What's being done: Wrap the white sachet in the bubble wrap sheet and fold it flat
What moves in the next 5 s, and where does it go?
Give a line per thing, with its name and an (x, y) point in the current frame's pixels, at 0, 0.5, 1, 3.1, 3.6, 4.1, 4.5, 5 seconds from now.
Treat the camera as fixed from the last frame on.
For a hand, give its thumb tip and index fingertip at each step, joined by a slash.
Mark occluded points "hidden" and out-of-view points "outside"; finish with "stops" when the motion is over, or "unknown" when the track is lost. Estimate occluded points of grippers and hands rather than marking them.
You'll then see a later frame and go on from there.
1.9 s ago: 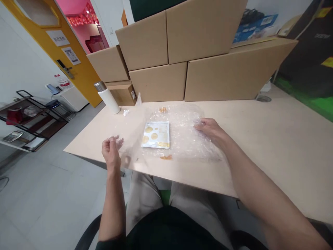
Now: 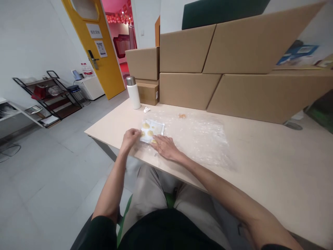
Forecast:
white sachet with yellow circles: (152, 131) (174, 134) (175, 134) (198, 135) stops
clear bubble wrap sheet: (185, 138) (190, 134) (190, 135) (199, 141) stops
left hand: (142, 129)/(139, 132) (180, 138)/(180, 137) (166, 133)/(157, 126) (191, 130)/(186, 119) (188, 149)/(190, 124) stops
right hand: (151, 143)/(151, 138) (182, 138)/(179, 143) (173, 136)/(175, 142) (206, 129)/(207, 123) (200, 153)/(202, 127) stops

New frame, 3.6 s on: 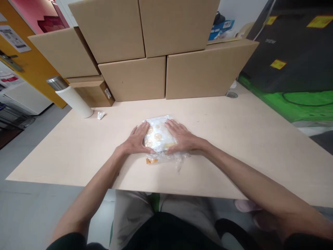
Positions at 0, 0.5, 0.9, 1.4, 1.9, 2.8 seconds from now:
left hand: (154, 153)/(151, 123) (154, 155)/(151, 123) (154, 155)/(151, 123) (154, 153)/(150, 121) (154, 153)/(150, 122) (135, 128)/(138, 130)
right hand: (166, 153)/(163, 123) (166, 155)/(163, 124) (166, 154)/(163, 123) (166, 153)/(164, 123) (166, 152)/(164, 123) (166, 126)/(167, 117)

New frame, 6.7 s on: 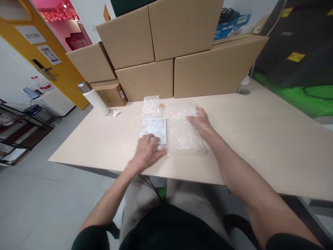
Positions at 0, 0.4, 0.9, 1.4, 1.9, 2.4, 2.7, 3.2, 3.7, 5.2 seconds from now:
white sachet with yellow circles: (154, 131) (153, 132) (153, 132) (138, 134) (128, 135) (125, 135) (123, 132) (149, 129) (150, 128) (174, 117)
clear bubble wrap sheet: (173, 127) (167, 129) (164, 130) (165, 130) (161, 130) (161, 129) (157, 126) (161, 123) (163, 121) (174, 115)
left hand: (161, 151)/(158, 142) (119, 137)/(119, 139) (141, 134)/(139, 138) (125, 137)/(126, 143) (116, 139)/(117, 142) (117, 139)/(116, 139) (121, 124)/(126, 128) (158, 131)/(159, 131) (139, 121)/(140, 119) (184, 128)/(187, 122)

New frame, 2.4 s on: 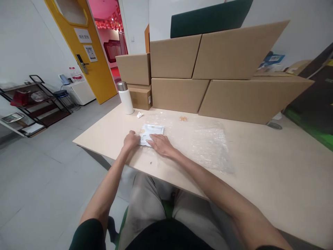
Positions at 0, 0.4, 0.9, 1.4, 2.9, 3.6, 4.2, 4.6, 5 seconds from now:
white sachet with yellow circles: (152, 135) (155, 132) (176, 135) (180, 135) (201, 131) (208, 148) (186, 141) (186, 138) (190, 134)
clear bubble wrap sheet: (185, 139) (186, 135) (187, 133) (191, 131) (201, 129) (209, 156) (187, 146) (186, 143) (190, 142)
left hand: (139, 137)/(137, 136) (153, 124)/(153, 129) (183, 140)/(182, 140) (169, 126)/(167, 124) (210, 144)/(213, 139) (197, 138)/(196, 126) (182, 135)/(179, 129) (182, 134)/(181, 126) (182, 131)/(179, 124)
right hand: (148, 141)/(149, 139) (160, 128)/(154, 135) (185, 135)/(183, 134) unknown

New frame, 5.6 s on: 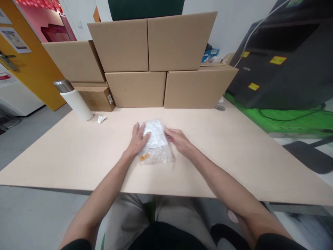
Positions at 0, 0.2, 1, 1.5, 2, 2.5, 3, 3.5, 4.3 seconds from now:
white sachet with yellow circles: (154, 135) (155, 136) (151, 139) (152, 138) (152, 137) (151, 138) (138, 137) (129, 143) (144, 147)
clear bubble wrap sheet: (156, 142) (156, 143) (153, 143) (154, 142) (153, 142) (154, 141) (149, 136) (144, 144) (158, 144)
left hand: (149, 133)/(144, 125) (151, 135)/(146, 124) (144, 155)/(141, 127) (146, 140)/(142, 122) (142, 131)/(141, 121) (157, 159)/(159, 140) (126, 127)/(129, 120) (117, 157)/(94, 150) (120, 159)/(118, 163)
right hand: (163, 129)/(164, 135) (159, 133)/(163, 134) (155, 154)/(153, 133) (155, 157)/(153, 133) (163, 134)/(162, 126) (165, 134)/(162, 128) (170, 128)/(170, 121) (179, 118)/(177, 119) (184, 127)/(189, 120)

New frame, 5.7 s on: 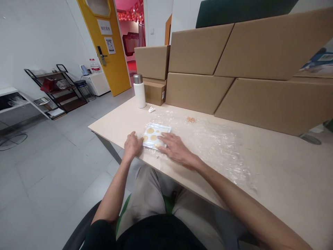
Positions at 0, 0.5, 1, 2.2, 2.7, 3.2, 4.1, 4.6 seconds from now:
white sachet with yellow circles: (157, 136) (164, 129) (183, 141) (210, 142) (209, 143) (212, 144) (202, 138) (203, 140)
clear bubble wrap sheet: (195, 144) (198, 144) (204, 142) (222, 138) (212, 140) (216, 138) (205, 143) (205, 145)
left hand: (142, 138)/(137, 133) (162, 130)/(162, 129) (199, 153)/(197, 149) (221, 155)/(214, 138) (239, 175)/(228, 153) (236, 169)/(224, 145) (194, 132)/(188, 122) (196, 153)/(197, 129)
right hand: (159, 147)/(157, 138) (162, 141)/(156, 136) (195, 145)/(190, 145) (219, 137)/(203, 139) (229, 141)/(230, 141) (217, 137)/(225, 138) (216, 131)/(222, 124) (205, 151)/(211, 128)

